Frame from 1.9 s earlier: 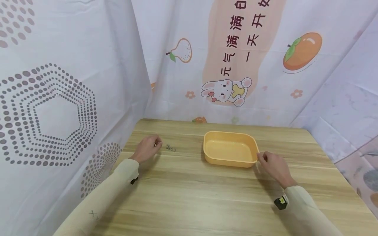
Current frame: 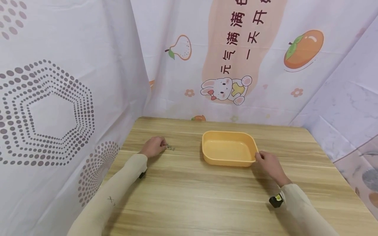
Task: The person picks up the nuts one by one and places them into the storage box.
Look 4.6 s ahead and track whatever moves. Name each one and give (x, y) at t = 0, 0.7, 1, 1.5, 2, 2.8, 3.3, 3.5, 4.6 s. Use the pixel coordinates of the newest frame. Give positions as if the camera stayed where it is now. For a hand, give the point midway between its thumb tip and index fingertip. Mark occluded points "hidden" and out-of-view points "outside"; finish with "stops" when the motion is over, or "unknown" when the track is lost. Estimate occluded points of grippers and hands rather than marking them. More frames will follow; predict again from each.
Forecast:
small metal nut: (165, 145) (165, 145) (165, 146) (166, 145) (167, 145) (168, 145) (170, 145) (171, 145) (178, 146)
left hand: (164, 149) (163, 148) (163, 148) (163, 147) (165, 147) (166, 146) (168, 146) (169, 146) (177, 147)

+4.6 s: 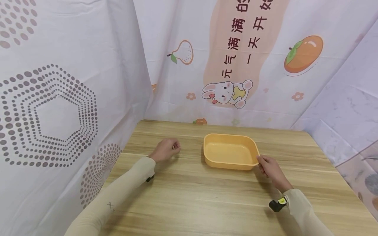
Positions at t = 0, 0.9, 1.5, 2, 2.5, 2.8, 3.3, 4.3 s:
small metal nut: (180, 148) (185, 149) (188, 150) (191, 150) (194, 150) (196, 150) (198, 151) (203, 153)
left hand: (178, 150) (184, 151) (186, 152) (190, 152) (193, 152) (195, 153) (197, 153) (201, 157)

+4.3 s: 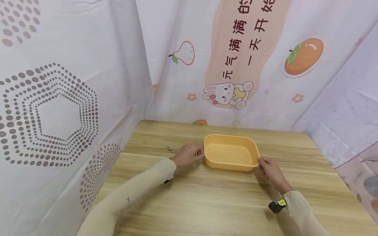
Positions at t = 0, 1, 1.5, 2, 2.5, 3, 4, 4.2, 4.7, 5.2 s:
small metal nut: (204, 153) (208, 152) (248, 157) stops
left hand: (202, 157) (205, 155) (206, 156) (206, 156) (197, 152) (182, 148) (167, 148) (166, 149) stops

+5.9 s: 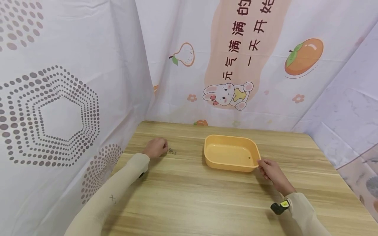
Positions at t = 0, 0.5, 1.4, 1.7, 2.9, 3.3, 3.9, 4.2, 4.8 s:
small metal nut: (167, 149) (168, 149) (172, 149) (174, 150) (180, 150) (181, 151) (185, 152) (187, 153) (191, 153)
left hand: (164, 150) (164, 149) (169, 150) (171, 150) (178, 151) (179, 152) (183, 153) (185, 154) (190, 155)

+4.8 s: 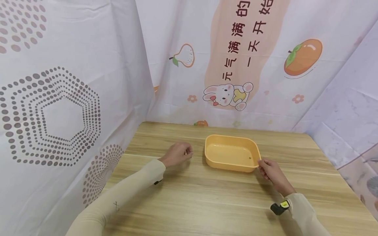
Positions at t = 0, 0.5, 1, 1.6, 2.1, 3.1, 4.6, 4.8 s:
small metal nut: (191, 153) (195, 154) (198, 154) (203, 154) (205, 155) (208, 155) (250, 164) (250, 164)
left hand: (190, 155) (194, 155) (197, 155) (200, 156) (203, 158) (206, 158) (177, 149) (174, 149)

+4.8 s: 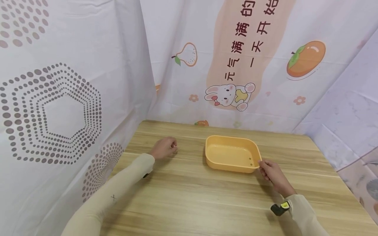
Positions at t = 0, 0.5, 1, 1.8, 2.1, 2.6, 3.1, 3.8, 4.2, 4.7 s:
left hand: (175, 149) (170, 152) (169, 153) (167, 153) (166, 153) (166, 152) (166, 151) (170, 151) (171, 151) (176, 152)

